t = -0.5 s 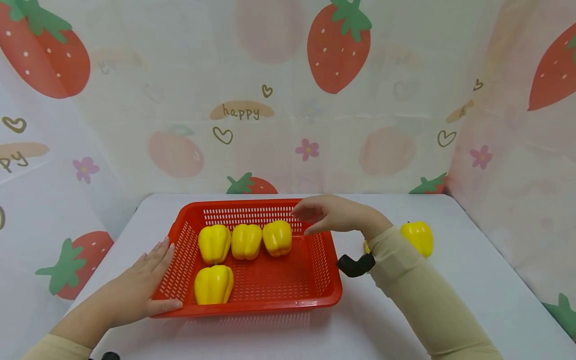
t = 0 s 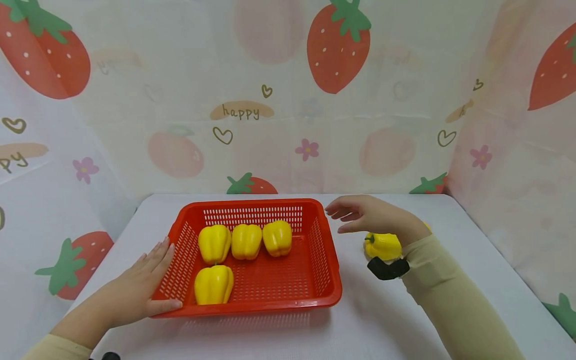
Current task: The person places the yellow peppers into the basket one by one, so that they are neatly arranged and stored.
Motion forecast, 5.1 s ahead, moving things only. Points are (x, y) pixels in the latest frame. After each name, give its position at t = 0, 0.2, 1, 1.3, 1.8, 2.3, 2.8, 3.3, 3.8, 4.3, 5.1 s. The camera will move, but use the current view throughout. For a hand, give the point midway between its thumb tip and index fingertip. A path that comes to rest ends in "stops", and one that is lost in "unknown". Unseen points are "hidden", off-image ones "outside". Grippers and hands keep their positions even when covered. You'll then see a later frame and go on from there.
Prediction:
yellow bell pepper: (383, 246) (383, 246) (383, 246) (383, 246) (381, 246) (380, 251) (381, 258) (381, 259) (382, 258) (381, 258) (381, 241)
right hand: (325, 220) (335, 220) (366, 224) (367, 227) (368, 233) (366, 236) (369, 240) (377, 249) (379, 250) (378, 249) (375, 233)

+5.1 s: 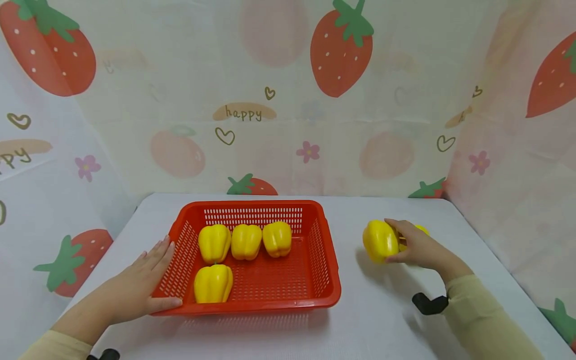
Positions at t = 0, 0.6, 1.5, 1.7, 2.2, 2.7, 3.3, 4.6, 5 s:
yellow bell pepper: (381, 241) (368, 223) (329, 217) (317, 220) (288, 227) (268, 237) (255, 250) (252, 275) (253, 277)
right hand: (374, 235) (361, 219) (323, 215) (311, 217) (285, 224) (267, 231) (254, 242) (250, 266) (251, 268)

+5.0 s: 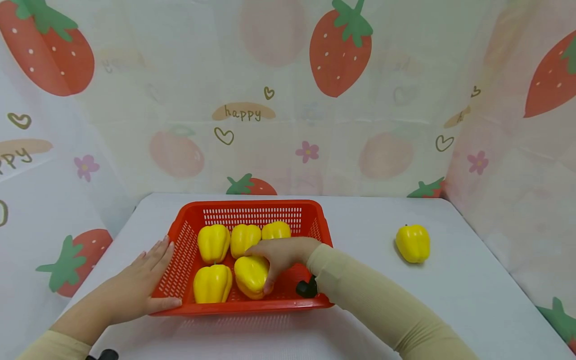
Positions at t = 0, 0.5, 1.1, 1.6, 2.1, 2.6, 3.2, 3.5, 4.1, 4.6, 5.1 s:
right hand: (251, 268) (253, 271) (255, 268) (256, 257) (264, 242) (285, 227) (315, 216) (331, 212) (364, 212) (381, 216) (391, 219)

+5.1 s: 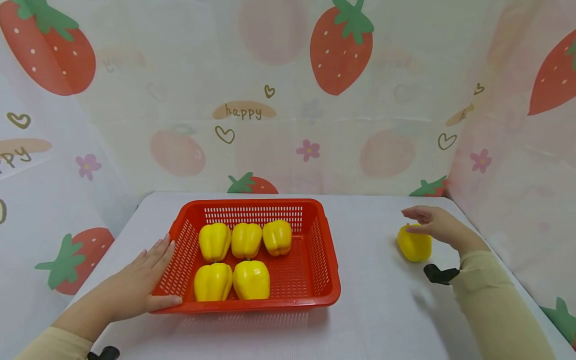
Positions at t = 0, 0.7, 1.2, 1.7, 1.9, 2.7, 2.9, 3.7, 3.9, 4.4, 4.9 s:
yellow bell pepper: (414, 243) (414, 243) (414, 243) (413, 243) (414, 242) (412, 243) (410, 243) (398, 229) (390, 224) (368, 218) (344, 213)
right hand: (392, 218) (402, 225) (402, 230) (402, 233) (403, 235) (402, 235) (402, 234) (392, 219) (386, 214) (366, 207) (344, 203)

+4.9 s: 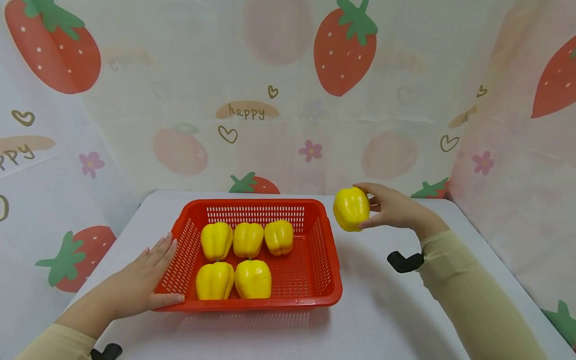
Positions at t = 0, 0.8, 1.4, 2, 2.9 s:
yellow bell pepper: (351, 209) (313, 221) (291, 233) (281, 251) (284, 269)
right hand: (346, 204) (308, 216) (288, 227) (279, 244) (282, 258)

